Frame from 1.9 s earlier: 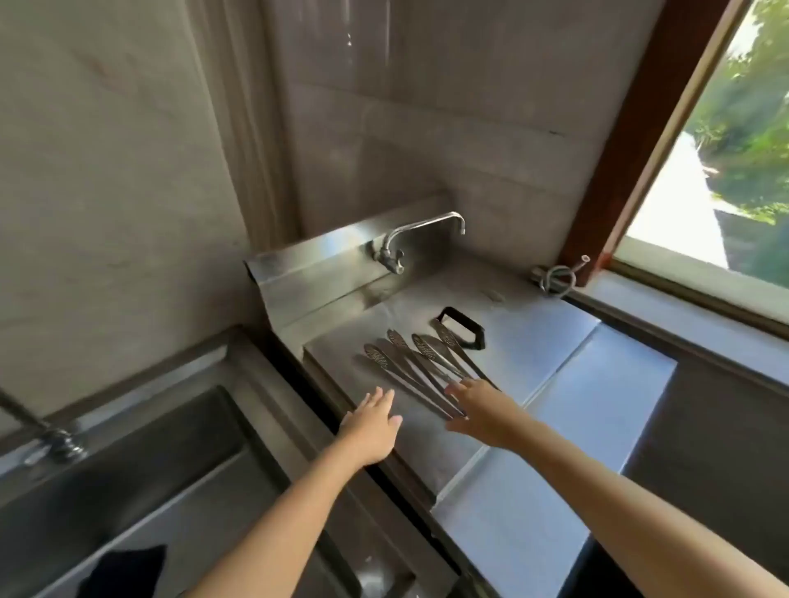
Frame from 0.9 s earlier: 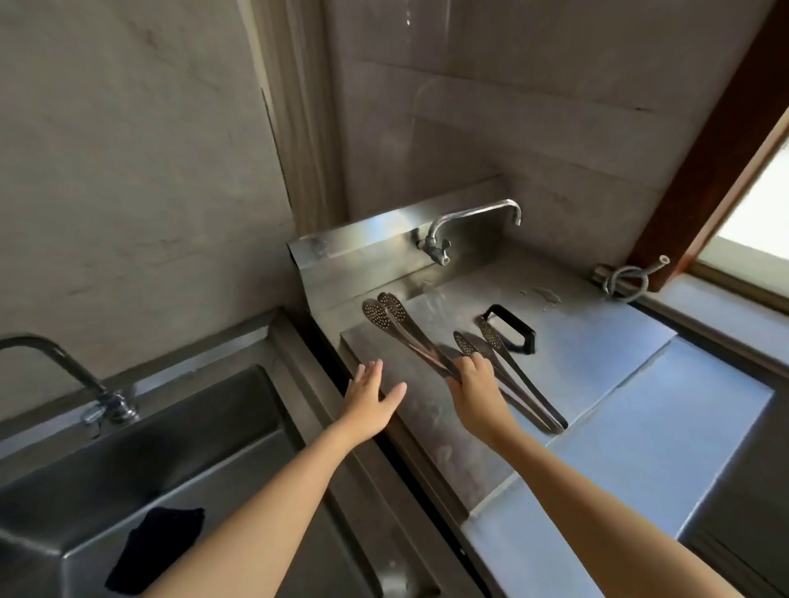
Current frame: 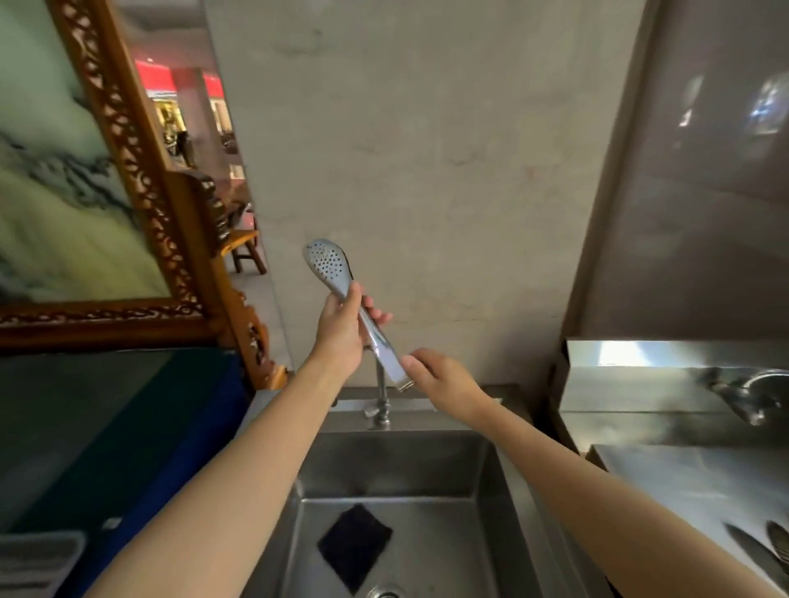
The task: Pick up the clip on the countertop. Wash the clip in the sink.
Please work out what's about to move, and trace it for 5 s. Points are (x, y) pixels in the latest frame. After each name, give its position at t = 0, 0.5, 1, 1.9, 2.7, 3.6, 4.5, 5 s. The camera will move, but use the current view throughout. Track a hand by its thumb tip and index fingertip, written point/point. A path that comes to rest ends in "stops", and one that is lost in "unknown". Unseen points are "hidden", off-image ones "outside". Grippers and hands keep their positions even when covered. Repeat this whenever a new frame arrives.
perforated steel tongs: (362, 321) (265, 369) (302, 472) (324, 490) (329, 500) (321, 480) (322, 460) (323, 466)
left hand: (358, 285)/(363, 294) (268, 337)/(275, 352) (307, 446)/(310, 458) (336, 466)/(337, 479) (346, 480)/(344, 490) (345, 480)/(336, 466) (325, 465)/(318, 454) (332, 418)/(335, 424)
right hand: (401, 357)/(403, 374) (366, 394)/(369, 402) (366, 442)/(369, 412) (373, 427)/(369, 406) (361, 418)/(362, 411) (329, 411)/(336, 429) (315, 427)/(324, 424) (339, 403)/(336, 414)

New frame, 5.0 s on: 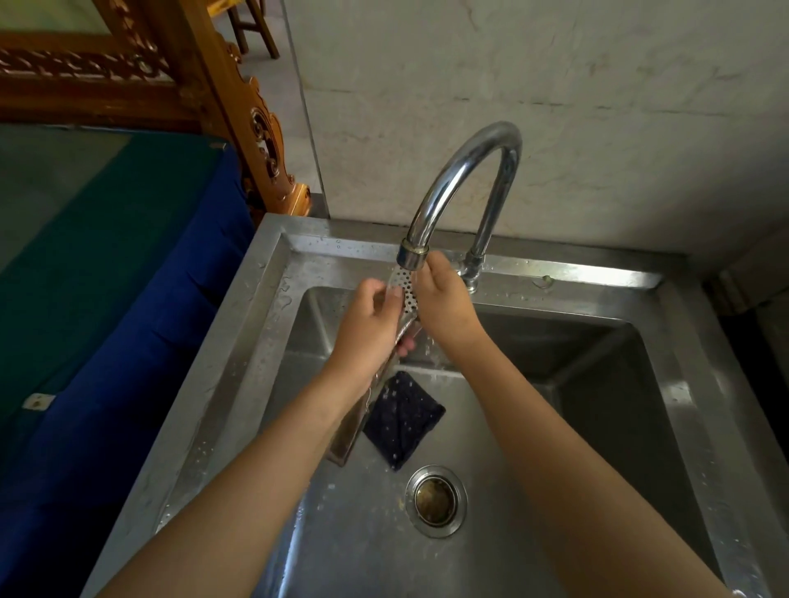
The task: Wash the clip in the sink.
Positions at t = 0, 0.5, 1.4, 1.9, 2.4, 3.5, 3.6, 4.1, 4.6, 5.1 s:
perforated steel tongs: (381, 364) (432, 367) (391, 383) (398, 384) (410, 387) (414, 360) (418, 357) (435, 373) (428, 384) (429, 384)
left hand: (399, 283)/(402, 292) (429, 261)/(436, 283) (401, 262)/(418, 283) (412, 266)/(432, 294) (406, 268)/(427, 286) (355, 262)/(367, 269) (385, 267)/(386, 255) (417, 282)/(432, 298) (421, 289)/(428, 288) (417, 304)/(421, 302)
right hand: (413, 256)/(408, 275) (442, 249)/(424, 282) (411, 272)/(402, 296) (426, 256)/(416, 284) (418, 260)/(408, 288) (428, 284)/(419, 312) (425, 282)/(416, 307) (443, 292)/(435, 321) (431, 293)/(421, 319) (430, 297)/(419, 322)

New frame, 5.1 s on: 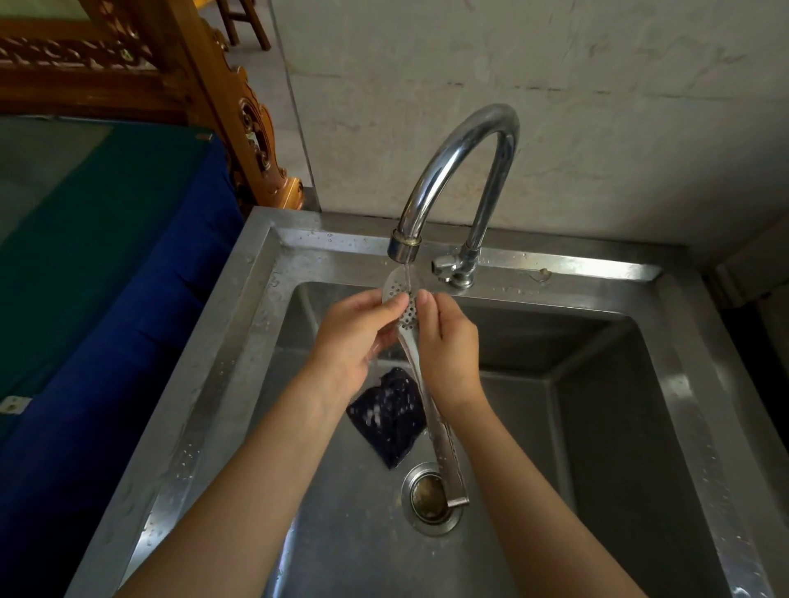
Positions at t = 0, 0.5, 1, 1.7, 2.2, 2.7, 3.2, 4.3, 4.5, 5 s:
perforated steel tongs: (423, 382) (423, 382) (392, 381) (387, 409) (374, 345) (421, 348) (431, 324) (403, 322) (432, 343) (415, 361)
left hand: (409, 299)/(414, 297) (401, 277)/(424, 297) (389, 257)/(413, 285) (392, 265)/(405, 270) (384, 264)/(395, 280) (416, 250)/(432, 252) (430, 275)/(443, 272) (344, 217)/(380, 229) (389, 245)/(436, 244) (408, 254)/(417, 266)
right hand: (423, 292)/(412, 318) (413, 255)/(408, 285) (400, 259)/(395, 293) (423, 281)/(407, 312) (404, 291)/(398, 276) (414, 363)/(408, 339) (423, 337)/(401, 365) (410, 295)/(406, 305) (422, 325)/(439, 354) (401, 366)/(395, 382)

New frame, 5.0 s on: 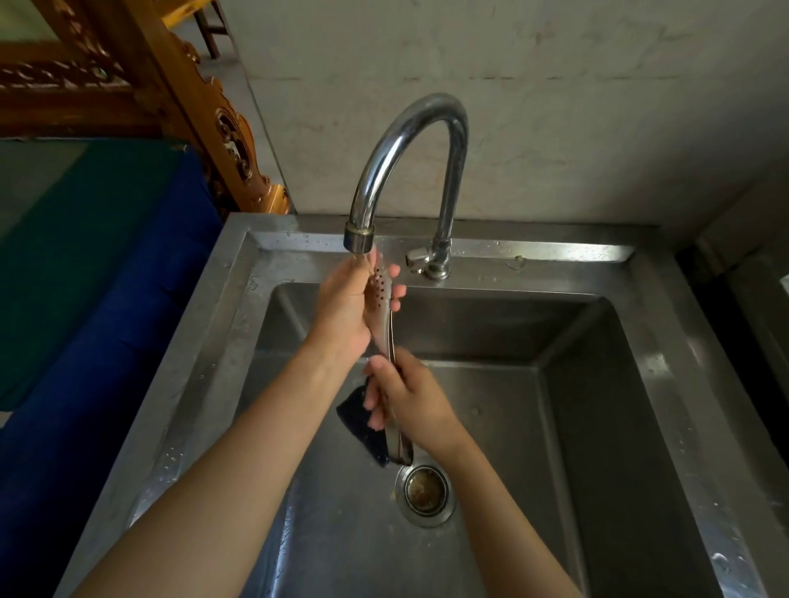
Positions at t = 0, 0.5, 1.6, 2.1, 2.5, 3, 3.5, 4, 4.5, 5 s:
perforated steel tongs: (387, 351) (389, 333) (399, 342) (403, 345) (404, 353) (390, 349) (329, 275) (339, 291) (405, 344) (412, 376)
left hand: (373, 247)/(382, 258) (380, 227)/(404, 263) (406, 265)/(385, 258) (353, 258)/(381, 249) (357, 268)/(390, 264) (367, 259)/(397, 270) (310, 223)/(307, 202) (321, 283)/(324, 256) (347, 276)/(408, 281) (396, 280)/(417, 292)
right hand: (374, 357)/(370, 374) (382, 320)/(388, 368) (377, 355)/(385, 371) (383, 354)/(398, 373) (384, 369)/(399, 391) (368, 364)/(387, 385) (408, 296)/(398, 309) (429, 278)/(412, 288) (437, 408)/(433, 387) (428, 449)/(409, 441)

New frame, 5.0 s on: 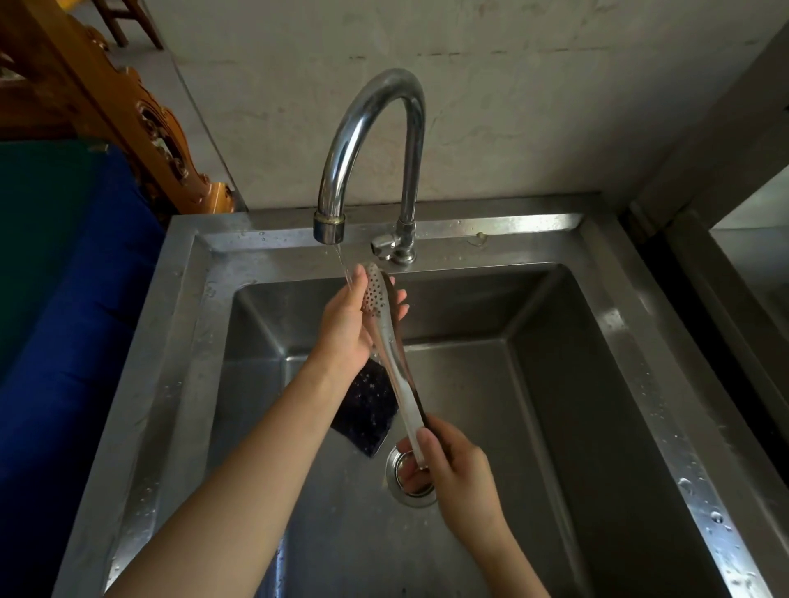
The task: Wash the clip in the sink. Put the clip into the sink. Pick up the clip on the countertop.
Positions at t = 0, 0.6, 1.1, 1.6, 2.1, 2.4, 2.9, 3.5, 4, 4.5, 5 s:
perforated steel tongs: (394, 364) (350, 301) (390, 337) (440, 510) (446, 534) (455, 527) stops
perforated steel tongs: hidden hidden hidden hidden hidden hidden outside outside outside (770, 153) (223, 406)
left hand: (365, 269)/(388, 278) (281, 207)/(323, 232) (361, 298)/(360, 292) (419, 538)/(411, 499) (432, 578)/(414, 504) (495, 509)/(464, 473) outside outside outside (582, 97)/(566, 79) (231, 285)/(265, 303)
right hand: (419, 432)/(400, 428) (382, 368)/(384, 372) (424, 387)/(436, 399) (498, 498)/(490, 482) (499, 512)/(493, 489) (551, 508)/(532, 440) outside outside outside (685, 298)/(642, 312) (261, 440)/(278, 471)

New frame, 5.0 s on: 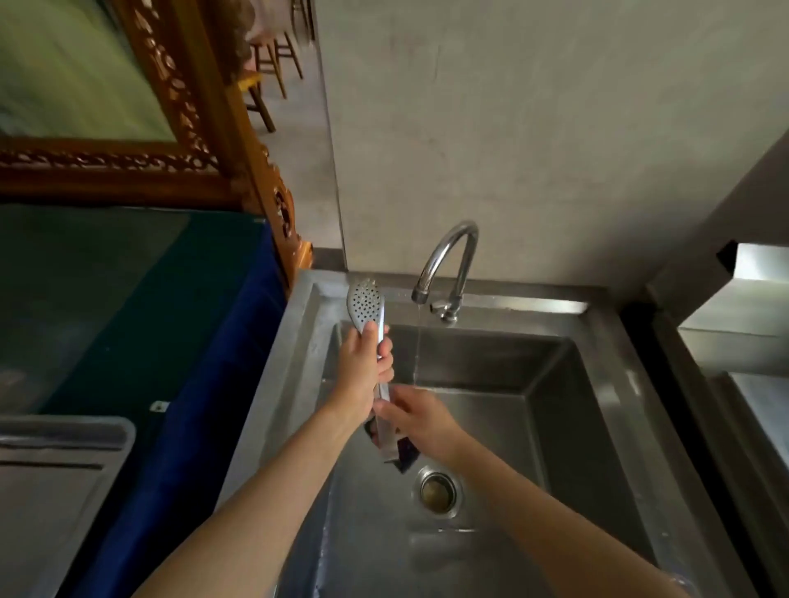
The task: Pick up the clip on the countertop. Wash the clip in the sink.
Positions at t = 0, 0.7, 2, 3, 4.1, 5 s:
perforated steel tongs: (377, 370) (398, 397) (397, 382) (393, 363) (399, 370) (391, 363)
left hand: (375, 319)/(389, 330) (395, 355)/(413, 376) (400, 345)/(410, 365) (395, 344)/(384, 349) (401, 359)/(392, 369) (394, 351)/(375, 360)
right hand: (374, 401)/(380, 421) (409, 324)/(410, 342) (430, 313)/(425, 337) (415, 315)/(401, 324) (401, 331)/(405, 338) (389, 334)/(396, 350)

